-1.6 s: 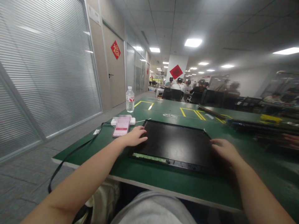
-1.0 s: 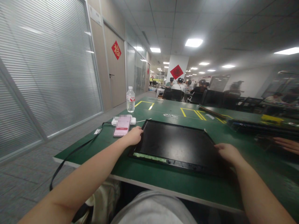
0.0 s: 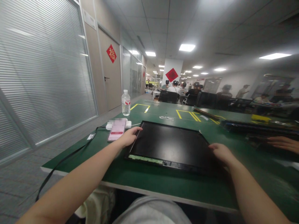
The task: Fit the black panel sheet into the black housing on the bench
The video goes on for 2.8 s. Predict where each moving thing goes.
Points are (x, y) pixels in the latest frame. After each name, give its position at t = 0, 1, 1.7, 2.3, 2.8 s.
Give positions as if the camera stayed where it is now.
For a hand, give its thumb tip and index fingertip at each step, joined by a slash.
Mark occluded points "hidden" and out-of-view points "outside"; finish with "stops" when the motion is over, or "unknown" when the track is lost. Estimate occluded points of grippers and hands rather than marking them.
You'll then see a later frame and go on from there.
left hand: (136, 139)/(143, 130) (143, 130)/(139, 124) (142, 132)/(144, 130) (145, 134)/(144, 128) (145, 134)/(143, 129)

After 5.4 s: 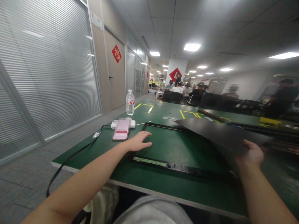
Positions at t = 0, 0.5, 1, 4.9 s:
black panel sheet: (221, 133) (225, 139) (224, 141) (176, 131)
left hand: (152, 145)/(153, 137) (153, 149)/(153, 139) (152, 149)/(152, 140) (140, 122)/(142, 118)
right hand: (241, 140)/(243, 140) (249, 145)/(255, 146) (246, 147)/(253, 147) unknown

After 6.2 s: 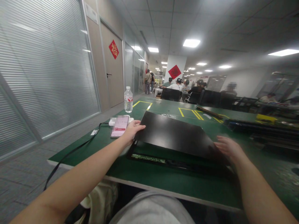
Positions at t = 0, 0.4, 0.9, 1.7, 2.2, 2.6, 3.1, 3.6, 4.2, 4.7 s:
left hand: (146, 127)/(141, 122) (146, 126)/(140, 121) (143, 125)/(139, 120) (145, 128)/(141, 123) (146, 130)/(141, 125) (147, 130)/(142, 126) (147, 132)/(142, 127) (147, 132)/(144, 128) stops
right hand: (218, 141)/(216, 137) (217, 140)/(216, 137) (215, 140)/(213, 139) (216, 141)/(216, 142) (216, 142)/(215, 143) (216, 143)/(214, 144) (215, 144)/(214, 145) (215, 144)/(213, 145) stops

